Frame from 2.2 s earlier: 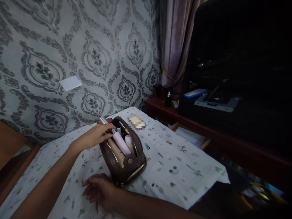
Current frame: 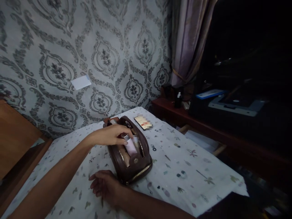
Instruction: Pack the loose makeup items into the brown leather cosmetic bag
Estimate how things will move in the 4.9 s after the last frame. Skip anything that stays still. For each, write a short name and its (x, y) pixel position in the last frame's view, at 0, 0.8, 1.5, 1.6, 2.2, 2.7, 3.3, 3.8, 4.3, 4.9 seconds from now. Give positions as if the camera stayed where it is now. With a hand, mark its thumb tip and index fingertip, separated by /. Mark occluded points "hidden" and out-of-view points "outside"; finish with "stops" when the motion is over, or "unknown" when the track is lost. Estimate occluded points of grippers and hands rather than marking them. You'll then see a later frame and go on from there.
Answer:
brown leather cosmetic bag: (129, 153) (129, 153) (129, 153) (129, 153) (125, 153) stops
pale pink cosmetic tube: (130, 145) (112, 116) (115, 120) (115, 120) (134, 127) (128, 127) (126, 128) (124, 128) stops
silver bottle with red band: (114, 123) (114, 123) (114, 123) (114, 123) (122, 136) stops
left hand: (127, 142)/(133, 140) (109, 113)/(110, 109) (103, 111)/(106, 108) (102, 111)/(104, 108) (112, 126)/(119, 125) (111, 129)/(118, 129) (110, 131)/(119, 130) (110, 131)/(117, 129) (110, 127)/(117, 127) (109, 129)/(117, 126)
right hand: (94, 174)/(90, 180) (94, 176)/(89, 181) (97, 183)/(96, 190) (126, 139)/(122, 141) (134, 127)/(134, 128) (130, 132)/(133, 131) (127, 134)/(129, 130) (127, 136)/(130, 133) stops

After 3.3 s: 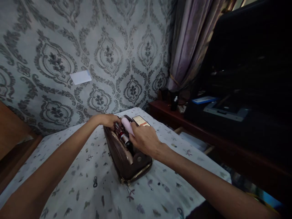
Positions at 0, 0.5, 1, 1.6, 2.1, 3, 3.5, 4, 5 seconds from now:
pale pink cosmetic tube: (128, 127) (126, 127) (125, 128) (125, 128) (126, 128) (130, 135) (131, 135) (131, 135) (134, 131)
left hand: (112, 129)/(120, 128) (113, 129)/(119, 127) (112, 125)/(118, 125) (111, 127)/(119, 124) (111, 127)/(119, 124) (111, 116)/(114, 113) unknown
right hand: (131, 132)/(133, 128) (131, 134)/(133, 132) (129, 134)/(131, 134) (130, 133)/(132, 134) (130, 135)/(130, 134) (135, 130)/(133, 132) (138, 118)/(127, 128) (133, 121)/(129, 118) (128, 116)/(126, 114)

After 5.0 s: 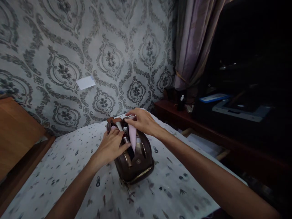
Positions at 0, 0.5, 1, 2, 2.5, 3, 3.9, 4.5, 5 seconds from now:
pale pink cosmetic tube: (132, 134) (138, 134) (146, 130) (146, 134) (164, 134) (171, 152) (163, 175) (163, 169) (164, 165)
silver bottle with red band: (124, 137) (127, 140) (122, 133) (125, 140) (125, 140) (125, 140) (127, 144) (127, 145) (130, 128)
left hand: (129, 143)/(126, 137) (129, 140)/(125, 131) (123, 142)/(124, 135) (108, 124)/(111, 123) unknown
right hand: (126, 119)/(125, 116) (135, 116)/(133, 115) (146, 109)/(144, 109) (149, 115)/(147, 115) (168, 117)/(165, 117) (180, 129)/(177, 131) (166, 144)/(161, 142) (166, 140)/(161, 138) (168, 136)/(163, 135)

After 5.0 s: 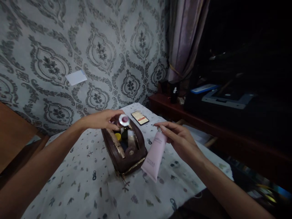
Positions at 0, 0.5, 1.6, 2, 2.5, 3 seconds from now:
pale pink cosmetic tube: (155, 154) (152, 153) (136, 138) (118, 111) (117, 117) (117, 123)
silver bottle with red band: (123, 121) (121, 128) (121, 137) stops
left hand: (120, 129)/(126, 122) (125, 124)/(120, 113) (115, 123)/(121, 120) (115, 122)/(119, 114) (112, 119)/(116, 116) (111, 122)/(116, 121)
right hand: (158, 126)/(154, 126) (156, 124)/(152, 125) (140, 111)/(138, 111) (123, 97)/(125, 99) (122, 118)/(121, 117) (124, 129)/(120, 127)

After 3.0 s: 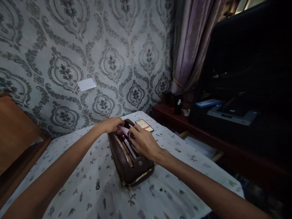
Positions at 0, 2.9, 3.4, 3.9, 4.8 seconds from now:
right hand: (132, 137)/(129, 135) (130, 122)/(124, 127) (129, 121)/(125, 119) stops

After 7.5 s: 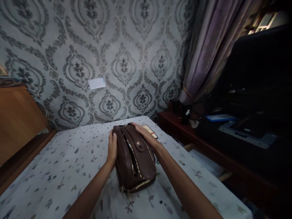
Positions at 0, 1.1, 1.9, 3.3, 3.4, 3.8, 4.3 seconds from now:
left hand: (115, 133)/(114, 128) (136, 156)/(132, 161) (135, 157)/(131, 163) (122, 125)/(122, 128) (122, 126)/(121, 128) (120, 122)/(120, 124) (119, 119)/(119, 122)
right hand: (135, 127)/(130, 123) (148, 153)/(147, 151) (148, 166)/(150, 165) (127, 123)/(124, 124) stops

